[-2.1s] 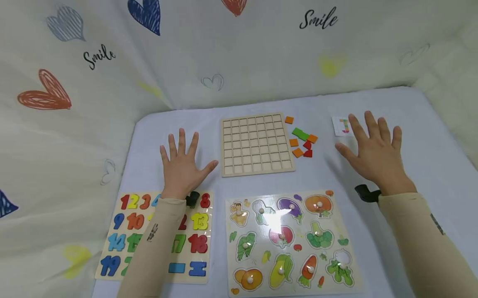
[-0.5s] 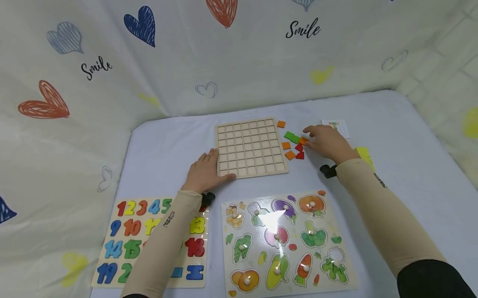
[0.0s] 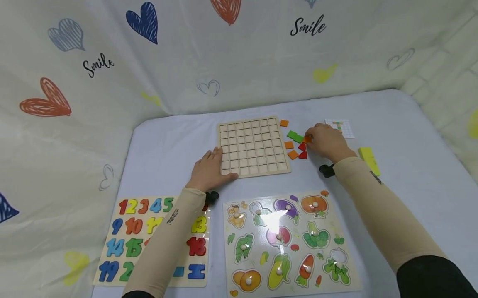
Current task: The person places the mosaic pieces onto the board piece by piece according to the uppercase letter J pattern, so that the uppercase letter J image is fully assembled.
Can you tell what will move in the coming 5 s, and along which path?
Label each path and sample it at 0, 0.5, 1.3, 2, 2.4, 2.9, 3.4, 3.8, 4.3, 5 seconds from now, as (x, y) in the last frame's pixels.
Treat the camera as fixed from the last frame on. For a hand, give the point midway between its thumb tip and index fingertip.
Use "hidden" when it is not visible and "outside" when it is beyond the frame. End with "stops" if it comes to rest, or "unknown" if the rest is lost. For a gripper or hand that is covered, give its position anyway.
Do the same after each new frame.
orange square mosaic tile: (308, 138) (300, 133) (244, 131) stops
orange square mosaic tile: (284, 123) (284, 123) (284, 123) (284, 123) (284, 123) (284, 123) (283, 122) (269, 125) (258, 128) (257, 130)
right hand: (315, 141) (307, 135) (250, 132) (247, 130) (275, 119) (289, 122) (288, 122) (273, 125) (262, 130) (272, 127)

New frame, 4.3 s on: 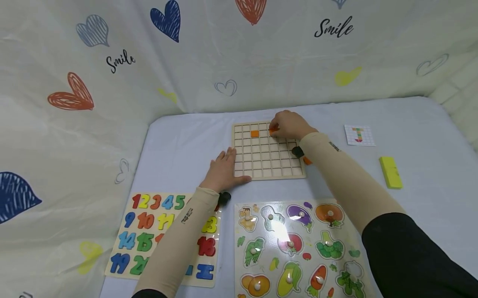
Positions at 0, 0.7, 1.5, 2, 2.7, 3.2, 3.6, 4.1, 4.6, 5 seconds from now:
green square mosaic tile: hidden hidden (308, 138) (308, 136) (294, 130) (271, 129) (266, 130) stops
right hand: (277, 133) (288, 130) (312, 139) (314, 137) (301, 132) (276, 131) (270, 133) (269, 133) (287, 132) (304, 138)

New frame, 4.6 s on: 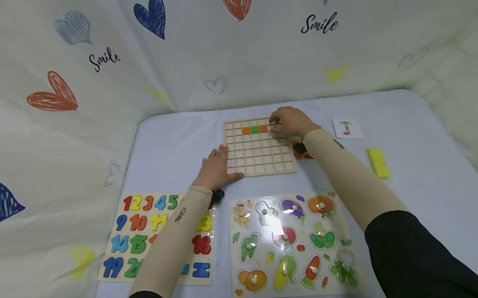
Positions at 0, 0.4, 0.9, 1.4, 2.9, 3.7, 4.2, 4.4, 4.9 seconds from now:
orange square mosaic tile: (295, 143) (295, 143) (295, 145) (295, 144) (257, 134) stops
right hand: (277, 128) (294, 133) (299, 144) (300, 145) (262, 136) (262, 136) (290, 130) (303, 133) (316, 138)

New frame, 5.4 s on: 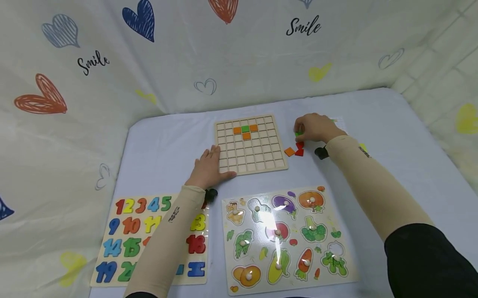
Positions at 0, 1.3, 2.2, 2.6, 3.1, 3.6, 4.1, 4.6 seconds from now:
green square mosaic tile: (299, 134) (255, 138) (248, 140) stops
orange square mosaic tile: (289, 151) (289, 151) (289, 151) (289, 151) (289, 151) (288, 152) (289, 152) (278, 145)
right hand: (304, 137) (260, 141) (252, 145) (260, 143) (282, 146) (293, 154) (294, 154) (283, 147)

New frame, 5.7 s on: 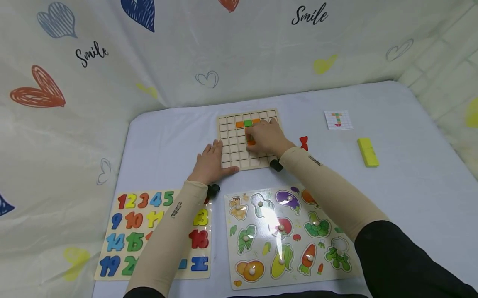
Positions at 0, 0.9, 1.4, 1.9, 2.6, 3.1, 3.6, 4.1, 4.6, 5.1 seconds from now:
red quarter-circle mosaic tile: (304, 140) (304, 140) (304, 140) (304, 140) (305, 141) (298, 140) (270, 146) (256, 151) (253, 151) (253, 154)
right hand: (255, 145) (269, 143) (295, 140) (308, 143) (309, 143) (303, 142) (273, 149) (260, 153) (256, 155) (261, 153)

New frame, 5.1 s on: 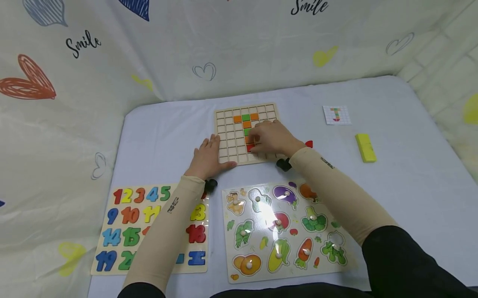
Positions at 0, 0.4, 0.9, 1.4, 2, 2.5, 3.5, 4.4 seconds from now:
red quarter-circle mosaic tile: (309, 144) (309, 144) (309, 145) (309, 144) (307, 139) (306, 141) (251, 146) hidden
right hand: (258, 148) (285, 142) (311, 146) (315, 146) (313, 141) (312, 142) (257, 148) unknown

